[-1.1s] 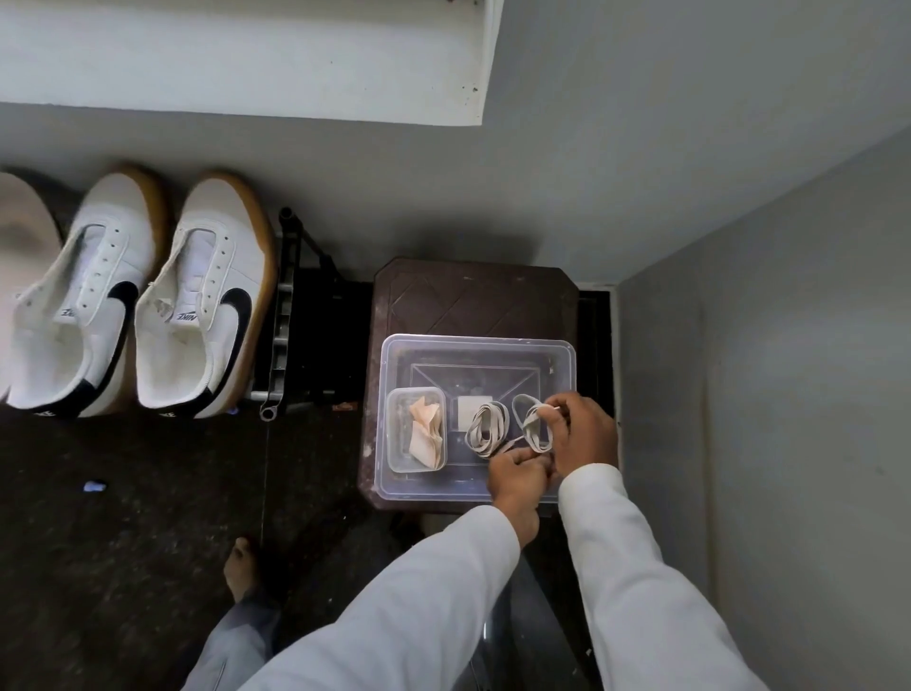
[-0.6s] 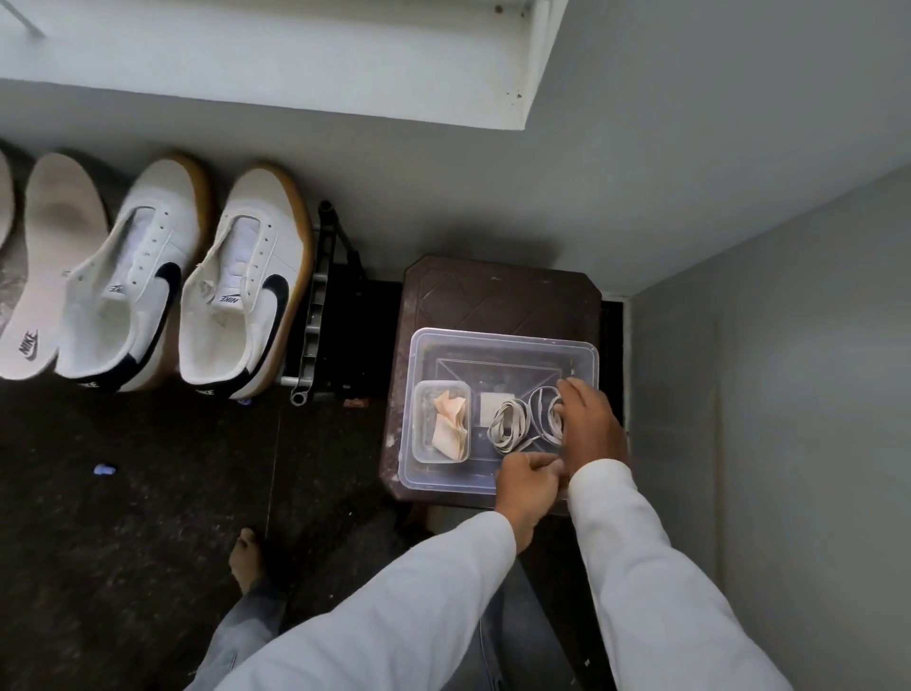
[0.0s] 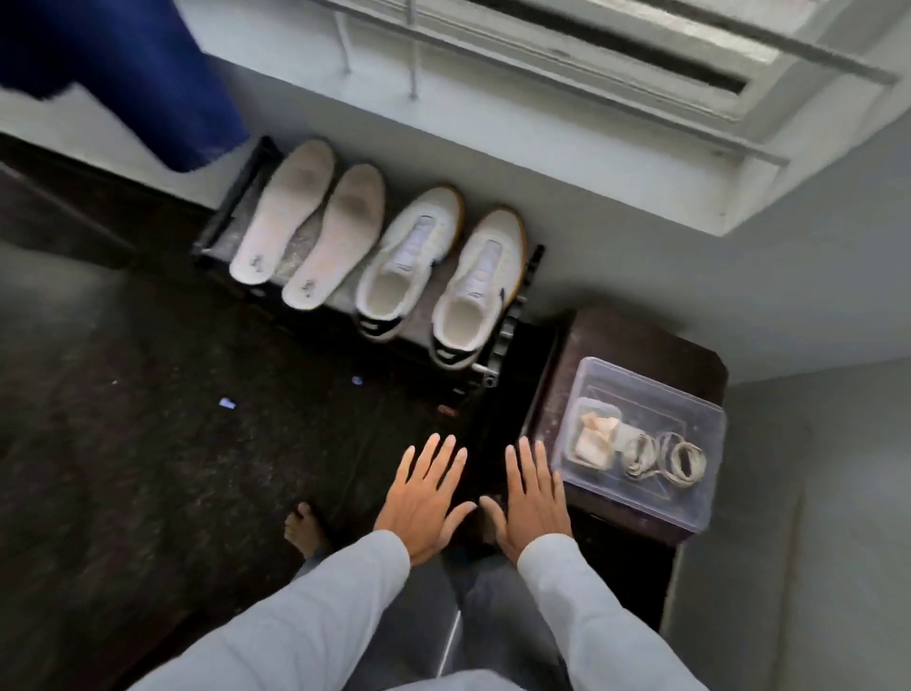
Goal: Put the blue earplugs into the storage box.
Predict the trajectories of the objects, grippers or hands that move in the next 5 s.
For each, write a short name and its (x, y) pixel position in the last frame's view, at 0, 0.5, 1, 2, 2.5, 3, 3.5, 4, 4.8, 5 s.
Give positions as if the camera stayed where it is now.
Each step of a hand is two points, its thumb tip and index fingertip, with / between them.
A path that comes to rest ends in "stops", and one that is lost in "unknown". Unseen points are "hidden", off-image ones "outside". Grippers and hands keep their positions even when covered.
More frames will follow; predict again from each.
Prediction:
blue earplug: (226, 403) (226, 403) (226, 403) (236, 402) (179, 383) (292, 419) (586, 415) (649, 410) (637, 414) (637, 414)
left hand: (467, 504)/(454, 460) (159, 498)/(160, 477) (129, 435)/(122, 412) (247, 435)/(244, 418) (183, 395)/(178, 376) (280, 432)/(294, 410) (528, 415)/(543, 395) (599, 411)/(606, 379) (452, 446)/(460, 424) (343, 462)/(345, 451)
right hand: (486, 494)/(512, 465) (201, 489)/(274, 427) (137, 419)/(166, 378) (236, 397)/(248, 383) (175, 382)/(171, 375) (286, 430)/(293, 416) (588, 423)/(596, 419) (654, 408)/(660, 408) (505, 426)/(524, 412) (396, 455)/(427, 439)

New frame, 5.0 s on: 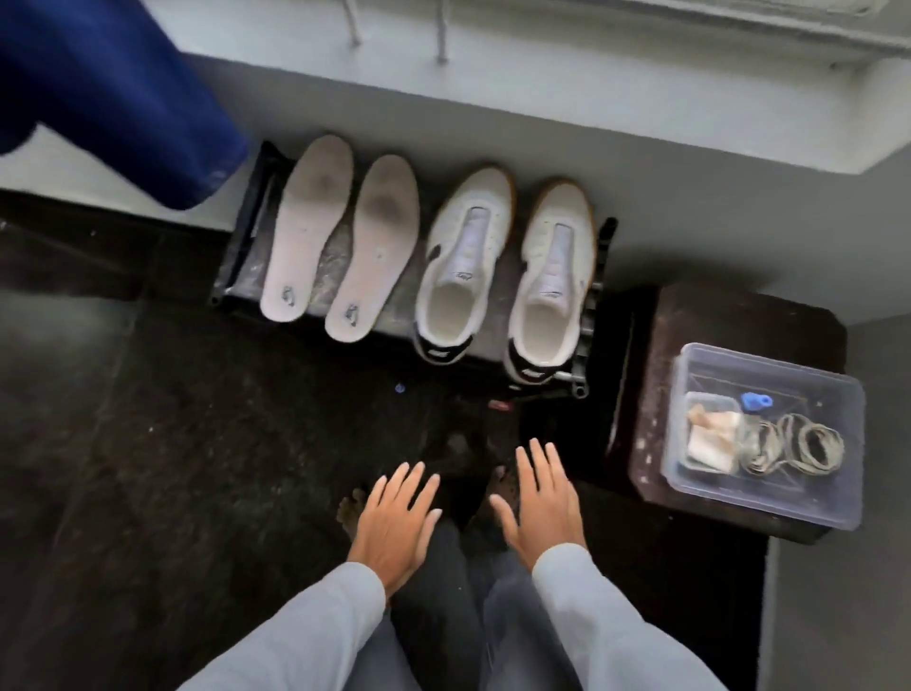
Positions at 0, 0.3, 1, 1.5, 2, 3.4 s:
blue earplug: (400, 388) (400, 388) (400, 388) (388, 412) (332, 450) (835, 404)
left hand: (434, 513)/(429, 494) (334, 512)/(332, 490) (337, 437)/(339, 424) (336, 440)/(333, 425) (329, 483)/(320, 449) (728, 473)/(736, 432)
right hand: (495, 498)/(519, 468) (389, 494)/(414, 444) (381, 415)/(382, 389) (390, 415)/(386, 410) (332, 456)/(329, 446) (841, 409)/(844, 406)

